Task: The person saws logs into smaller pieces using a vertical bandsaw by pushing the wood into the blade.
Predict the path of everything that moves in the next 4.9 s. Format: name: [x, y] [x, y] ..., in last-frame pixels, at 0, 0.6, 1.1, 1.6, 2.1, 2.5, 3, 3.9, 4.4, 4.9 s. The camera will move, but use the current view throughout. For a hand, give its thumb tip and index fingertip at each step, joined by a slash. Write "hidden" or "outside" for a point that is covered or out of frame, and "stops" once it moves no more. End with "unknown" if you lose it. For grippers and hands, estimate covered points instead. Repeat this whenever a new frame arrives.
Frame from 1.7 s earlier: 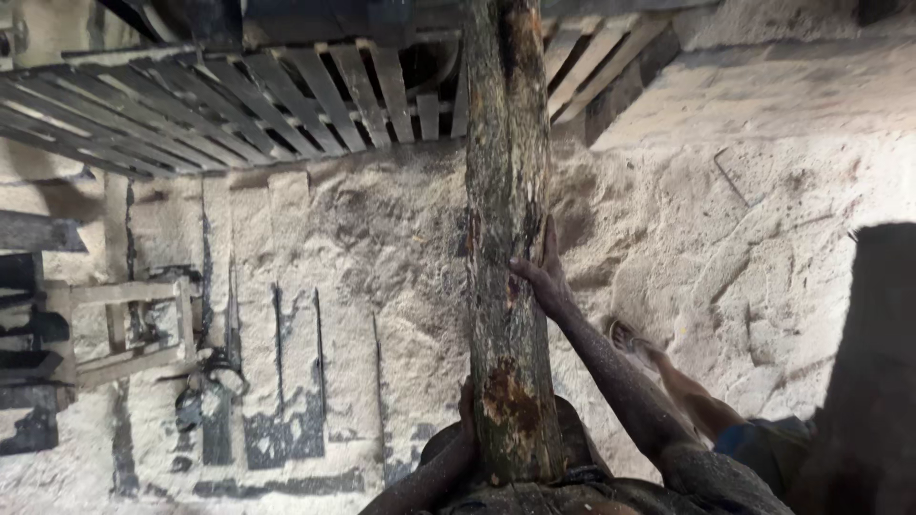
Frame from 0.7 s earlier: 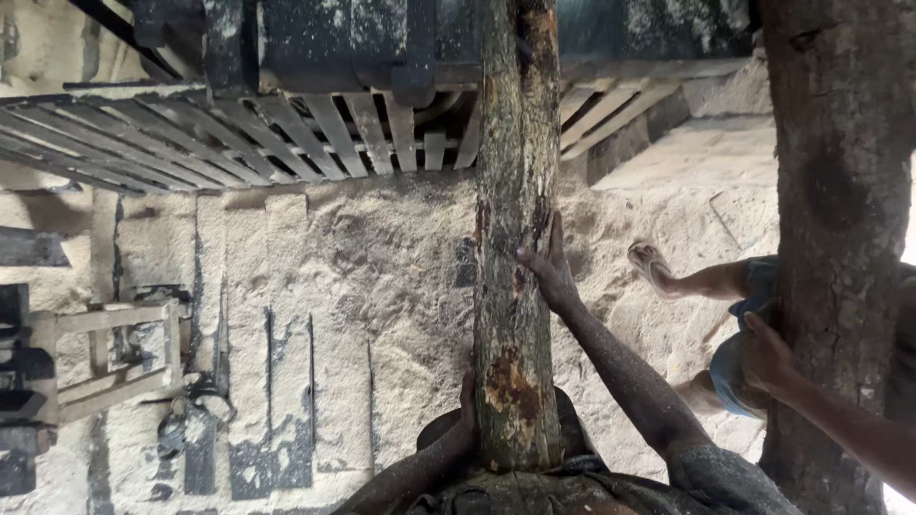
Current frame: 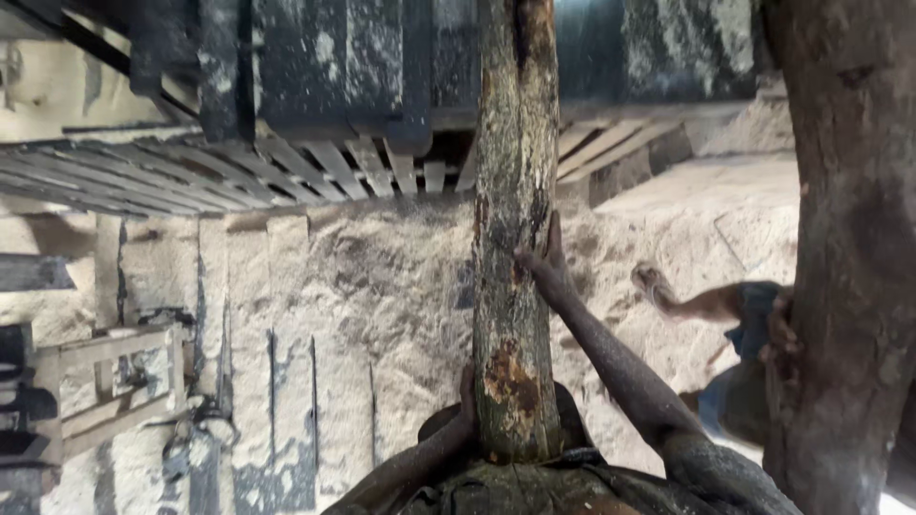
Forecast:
slim log with mottled, peeling bark: [515, 229] [512, 181] [516, 160] [527, 143] [529, 134] [521, 134] [520, 137] [470, 29] outside outside
small pale wood sliver with an orange spot: hidden hidden hidden outside [424, 16] outside stops
left hand: [470, 360]/[522, 363] [477, 310]/[525, 315] [485, 296]/[504, 283] [494, 14]/[485, 11] [392, 10]/[398, 31] [448, 177]/[418, 158] [509, 305]/[517, 282] [459, 173]/[454, 149] [451, 127]/[462, 130] [441, 96]/[447, 100]
right hand: [516, 249]/[560, 208] [497, 249]/[555, 193] [506, 221]/[558, 169] [548, 227]/[559, 214] [550, 200]/[542, 197] [532, 209]/[544, 188] [515, 303]/[557, 240] [471, 162]/[516, 118] [460, 107]/[500, 68] [467, 60]/[493, 37]

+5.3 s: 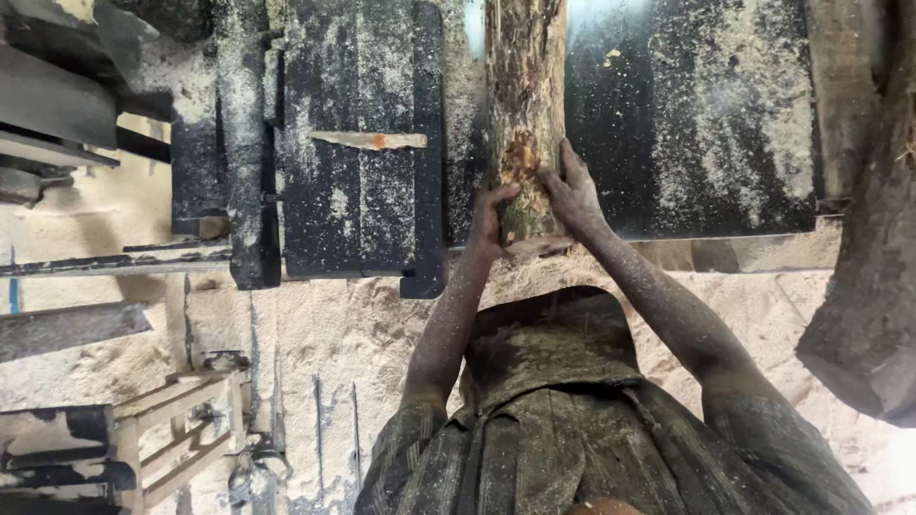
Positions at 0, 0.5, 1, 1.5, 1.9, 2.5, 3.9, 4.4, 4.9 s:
slim log with mottled, peeling bark: [525, 122] [529, 116] [524, 108] [525, 95] [516, 58] [517, 30] [621, 230] [633, 406] outside
small pale wood sliver with an orange spot: [372, 140] [372, 140] [372, 140] [372, 140] [372, 140] [362, 108] hidden hidden hidden
left hand: [516, 190]/[517, 177] [506, 193]/[492, 172] [477, 184]/[479, 163] [470, 147]/[477, 133] [468, 103]/[469, 93] [383, 145]/[368, 117] [587, 310]/[587, 293] [584, 493]/[607, 486] outside
right hand: [543, 166]/[567, 139] [550, 197]/[566, 168] [546, 180]/[561, 153] [550, 142]/[562, 120] [541, 96]/[552, 73] [540, 0]/outside [598, 281]/[663, 208] [636, 437]/[659, 388] outside/[597, 500]

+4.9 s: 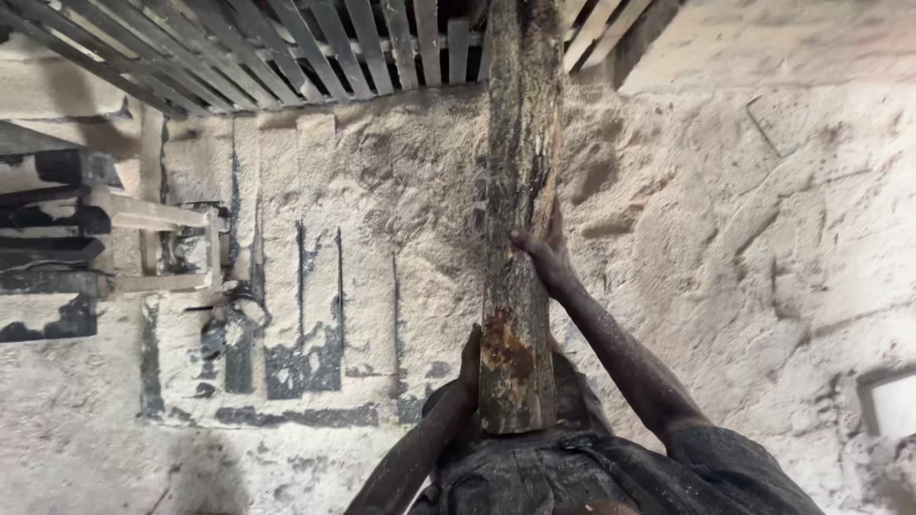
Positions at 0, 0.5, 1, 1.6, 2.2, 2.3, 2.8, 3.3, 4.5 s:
slim log with mottled, peeling bark: [521, 215] [499, 189] [488, 156] [452, 69] outside outside outside outside outside
left hand: [477, 326]/[524, 328] [451, 309]/[503, 312] [445, 282]/[490, 285] [421, 242]/[417, 204] [421, 176]/[411, 137] [413, 154]/[409, 126] [413, 87]/[397, 45] [385, 78]/[374, 18] outside
right hand: [514, 234]/[563, 194] [490, 214]/[545, 178] [476, 180]/[533, 145] [443, 104]/[503, 76] [441, 26]/[491, 8] [446, 44]/[488, 7] [464, 138]/[478, 89] [467, 93]/[474, 62] outside

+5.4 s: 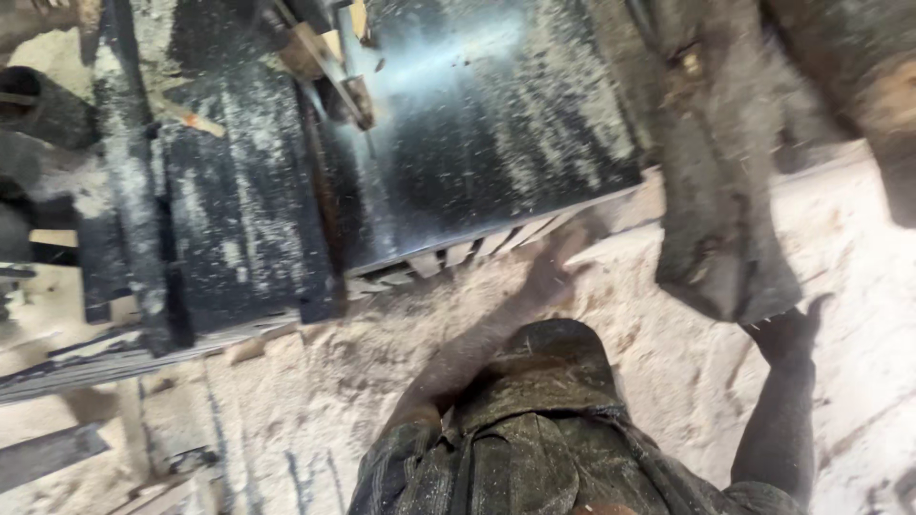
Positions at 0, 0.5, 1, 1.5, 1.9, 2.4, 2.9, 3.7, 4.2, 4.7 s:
thick dark knotty log: [716, 164] [730, 170] [624, 182] [606, 177] [543, 196] [515, 248] [588, 221] [604, 372] [620, 479] [599, 468]
left hand: [592, 265]/[584, 225] [727, 285]/[727, 250] [581, 284]/[586, 274] [610, 278]/[593, 245] [484, 272]/[492, 260] [478, 412]/[446, 330] [634, 363]/[610, 314] [602, 486]/[622, 471] outside outside
right hand: [833, 286]/[769, 276] [799, 263]/[727, 248] [685, 289]/[691, 240] [666, 242]/[630, 238] [571, 269]/[551, 263] [520, 382]/[544, 338] [675, 321]/[665, 281] [697, 484]/[679, 413] outside outside

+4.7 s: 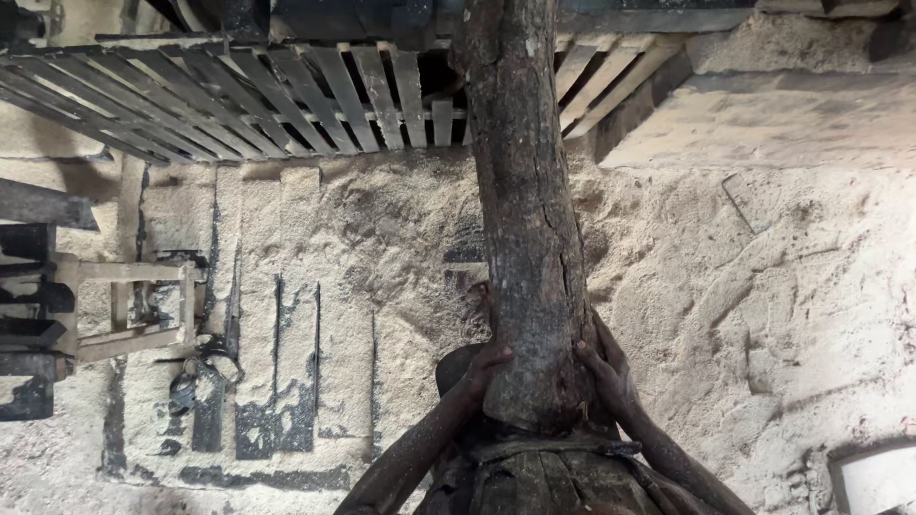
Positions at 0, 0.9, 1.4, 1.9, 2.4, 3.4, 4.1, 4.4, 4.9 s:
thick dark knotty log: [525, 215] [490, 153] [476, 118] [463, 80] [445, 12] outside outside outside outside
left hand: [506, 353]/[526, 348] [470, 296]/[490, 296] [453, 256]/[474, 265] [441, 216]/[467, 233] [424, 150]/[451, 169] [418, 47]/[444, 65] outside outside outside
right hand: [578, 346]/[592, 313] [537, 280]/[556, 250] [515, 236]/[535, 210] [504, 192]/[524, 170] [484, 124]/[506, 109] [478, 19]/[494, 13] outside outside outside

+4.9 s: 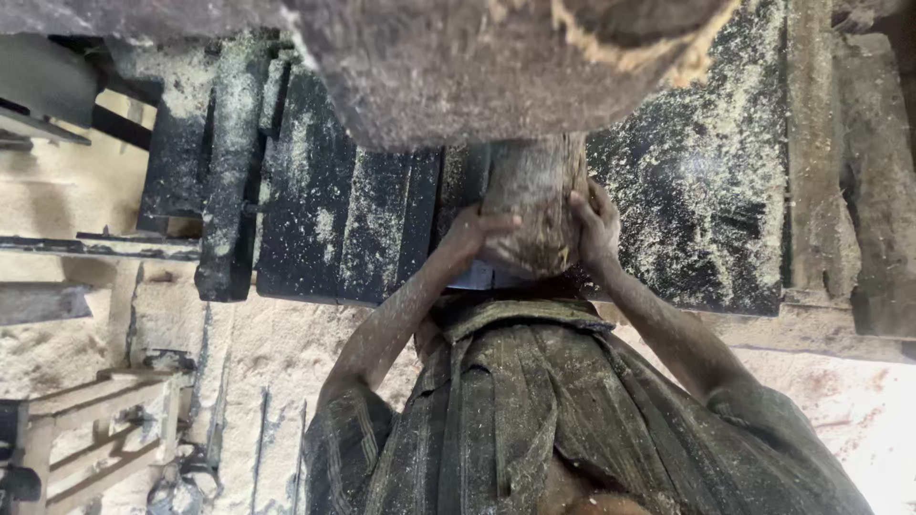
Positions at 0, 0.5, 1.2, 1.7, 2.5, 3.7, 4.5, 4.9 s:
thick dark knotty log: [532, 200] [527, 104] [517, 25] [570, 15] [563, 323] outside outside outside
left hand: [514, 223]/[513, 204] [456, 166]/[470, 167] [431, 207]/[423, 201] [450, 220]/[436, 207] [522, 385]/[543, 387] outside outside outside
right hand: [578, 195]/[585, 179] [568, 102]/[572, 95] outside [677, 137]/[678, 147] [606, 390]/[578, 363] outside outside outside

